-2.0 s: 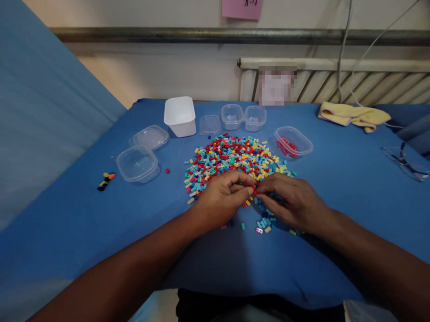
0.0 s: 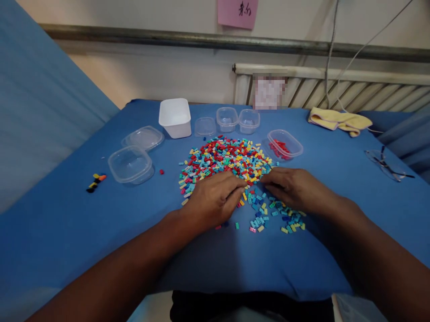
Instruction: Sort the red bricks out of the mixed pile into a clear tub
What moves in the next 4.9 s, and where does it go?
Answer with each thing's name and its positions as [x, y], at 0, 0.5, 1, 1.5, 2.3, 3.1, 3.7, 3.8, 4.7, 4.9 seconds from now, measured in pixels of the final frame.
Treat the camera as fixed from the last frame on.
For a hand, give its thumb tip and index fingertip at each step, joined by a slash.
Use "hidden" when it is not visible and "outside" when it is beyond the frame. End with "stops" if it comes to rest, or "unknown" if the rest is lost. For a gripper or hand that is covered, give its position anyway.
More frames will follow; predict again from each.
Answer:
small red brick: hidden hidden hidden hidden [266, 180] hidden hidden hidden [288, 141] hidden
left hand: [244, 191]/[247, 189] [254, 221]/[261, 211] [256, 225]/[261, 224] [256, 224]/[260, 222] [255, 219]/[256, 202] [251, 202]/[248, 204] [252, 205]/[249, 207] stops
right hand: [268, 187]/[260, 186] [270, 189]/[263, 189] [276, 179]/[265, 174] [272, 181]/[267, 184] [272, 184]/[268, 184] [267, 183]/[265, 184] [266, 188]/[263, 190] [266, 189]/[263, 190] [292, 145]/[287, 142] [297, 145]/[291, 141]

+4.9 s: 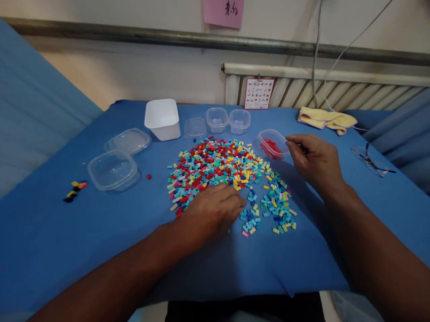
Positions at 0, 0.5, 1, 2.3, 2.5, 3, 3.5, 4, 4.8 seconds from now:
small red brick: hidden [244, 189] [279, 146] hidden hidden hidden hidden hidden hidden
left hand: [244, 209]/[244, 211] [246, 195]/[242, 184] [238, 193]/[242, 190] [249, 223]/[248, 209] [246, 216]/[245, 204] [246, 212]/[243, 207] [247, 212]/[250, 205] [251, 210]/[257, 203] [247, 197]/[251, 194]
right hand: [288, 145]/[282, 141] [250, 201]/[243, 197] [284, 150]/[284, 142] [261, 190]/[251, 187] [264, 186]/[256, 185] [269, 188]/[264, 190] [268, 192]/[263, 192] [258, 185]/[255, 187] [269, 185]/[265, 188]

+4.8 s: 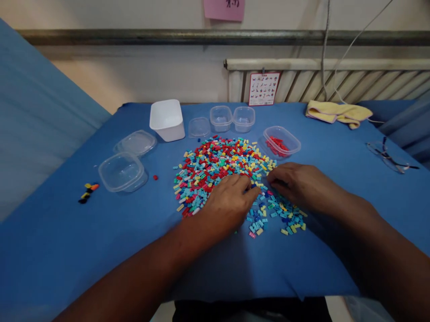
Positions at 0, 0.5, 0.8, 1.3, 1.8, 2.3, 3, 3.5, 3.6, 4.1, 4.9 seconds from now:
small red brick: hidden hidden hidden [252, 187] hidden hidden [260, 172] hidden hidden hidden hidden
left hand: [251, 197]/[256, 194] [253, 197]/[247, 201] [257, 190]/[255, 193] [259, 182]/[255, 182] unknown
right hand: [274, 184]/[270, 187] [272, 184]/[267, 186] [267, 188]/[262, 188] [257, 191]/[251, 187] [254, 194]/[245, 195] [256, 193]/[244, 192] [266, 173]/[260, 169] [280, 137]/[273, 136] [263, 158]/[257, 160] [260, 183]/[256, 185] [251, 184]/[252, 187]

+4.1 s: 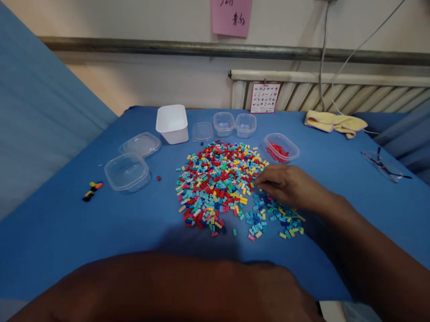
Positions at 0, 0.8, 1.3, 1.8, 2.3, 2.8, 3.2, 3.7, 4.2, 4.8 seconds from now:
small red brick: hidden hidden [258, 174] [283, 150] hidden hidden hidden hidden hidden hidden
left hand: outside [293, 307]/outside unknown
right hand: [261, 186]/[257, 189] [252, 187]/[253, 191] [262, 175]/[262, 176] [285, 155]/[284, 149] [271, 158]/[265, 152] [259, 207]/[244, 188] [273, 185]/[270, 188] [268, 198]/[259, 198] [258, 194]/[257, 198] [257, 197]/[258, 201]

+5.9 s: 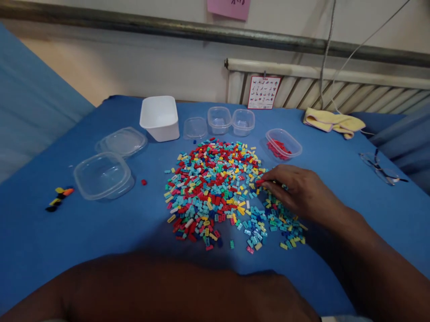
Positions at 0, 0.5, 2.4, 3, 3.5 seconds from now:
right hand: [265, 187]/[261, 185] [298, 145]/[292, 141] [265, 174]/[257, 174] [291, 149]/[283, 141] [244, 182]/[235, 183]

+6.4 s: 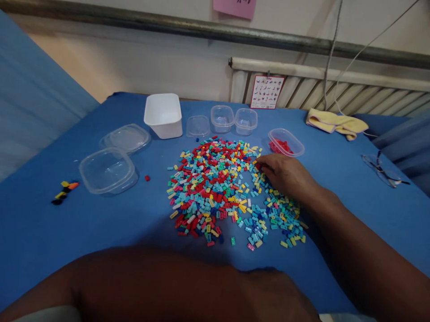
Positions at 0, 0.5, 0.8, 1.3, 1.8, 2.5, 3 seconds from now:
right hand: [262, 167]/[254, 165] [256, 169]/[253, 173] [259, 166]/[253, 168] [265, 168]/[256, 171] [265, 166]/[256, 168] [258, 174]/[253, 177] [261, 172]/[255, 178]

